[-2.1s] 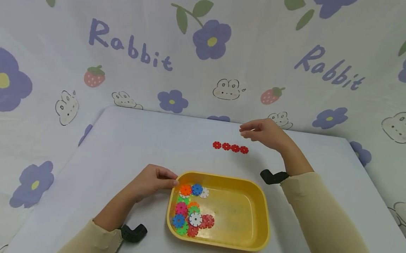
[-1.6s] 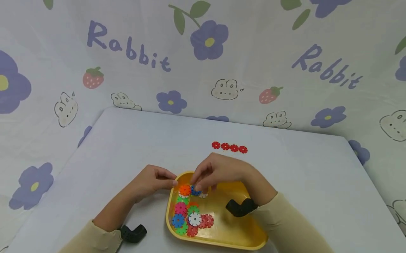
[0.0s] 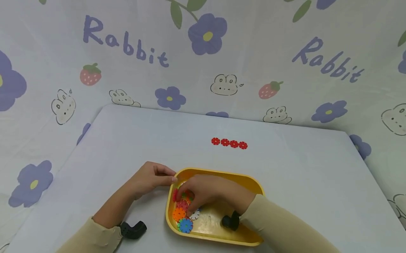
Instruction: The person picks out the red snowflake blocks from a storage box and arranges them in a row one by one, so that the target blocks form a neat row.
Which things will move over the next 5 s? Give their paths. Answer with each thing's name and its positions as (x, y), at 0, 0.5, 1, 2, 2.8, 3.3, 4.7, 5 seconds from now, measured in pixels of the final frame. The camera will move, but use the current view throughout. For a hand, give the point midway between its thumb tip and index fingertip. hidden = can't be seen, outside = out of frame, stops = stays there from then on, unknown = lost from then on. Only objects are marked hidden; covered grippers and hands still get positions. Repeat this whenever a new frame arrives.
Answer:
red snowflake block: hidden (183, 201) (180, 200) (184, 212) (182, 203) (183, 204) (196, 160) (219, 137)
right hand: (188, 201) (191, 198) (187, 197) (189, 207) (190, 195) (186, 198) (197, 157) (218, 137)

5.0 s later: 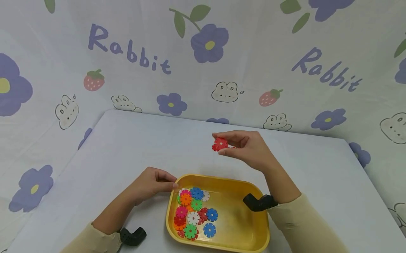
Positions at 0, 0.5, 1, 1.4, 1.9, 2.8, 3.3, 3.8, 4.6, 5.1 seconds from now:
red snowflake block: (221, 143) (254, 134) (253, 148) (252, 151) stops
right hand: (219, 142) (249, 134) (250, 146) (249, 148) (250, 149) (249, 149) (240, 135) (192, 194) (185, 213) (187, 211)

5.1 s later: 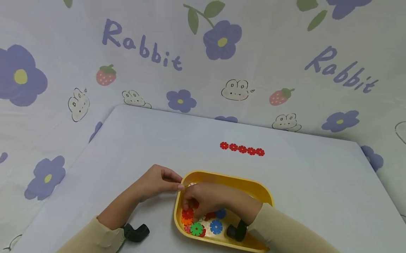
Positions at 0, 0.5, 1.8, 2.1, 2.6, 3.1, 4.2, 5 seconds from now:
red snowflake block: (188, 214) (189, 216) (190, 213) (189, 208) (189, 195) (194, 183) (264, 142) (270, 154)
right hand: (194, 208) (195, 208) (194, 206) (193, 203) (191, 192) (193, 178) (257, 141) (264, 150)

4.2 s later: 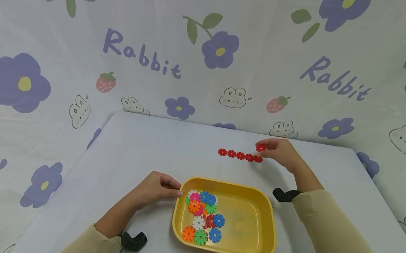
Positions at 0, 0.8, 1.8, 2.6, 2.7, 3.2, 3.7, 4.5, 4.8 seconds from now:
red snowflake block: (261, 148) (268, 159) stops
red snowflake block: (210, 221) (210, 221) (210, 221) (210, 221) (210, 221) (210, 221) (209, 220) (198, 214) (196, 211)
right hand: (255, 147) (261, 155) (263, 153) (214, 182) (210, 190) (210, 208) (206, 206) (205, 206) (203, 204)

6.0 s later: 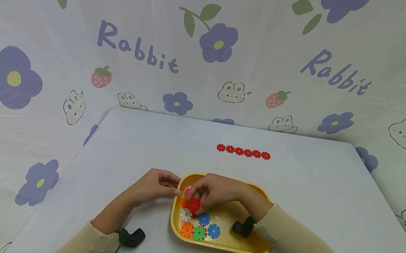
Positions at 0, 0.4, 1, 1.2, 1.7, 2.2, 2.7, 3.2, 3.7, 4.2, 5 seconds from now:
red snowflake block: (193, 205) (191, 202) (221, 154) (244, 142) (274, 148) (276, 155) stops
right hand: (197, 200) (195, 196) (222, 155) (242, 142) (269, 146) (271, 152) (271, 153) (270, 153) (268, 144) (221, 152) (196, 205)

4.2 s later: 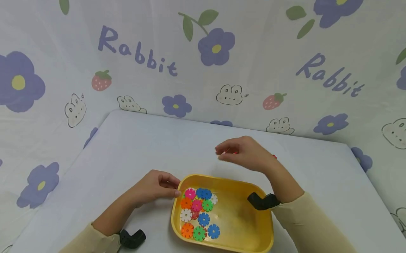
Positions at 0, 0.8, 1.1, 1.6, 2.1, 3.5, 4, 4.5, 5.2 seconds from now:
red snowflake block: (195, 214) (192, 214) (191, 213) (191, 212) (188, 206) (189, 209) (189, 212) (188, 211) (201, 194)
right hand: (219, 153) (196, 206) (195, 206) (198, 205) (193, 203) (191, 207) (191, 208) (192, 207) (201, 192)

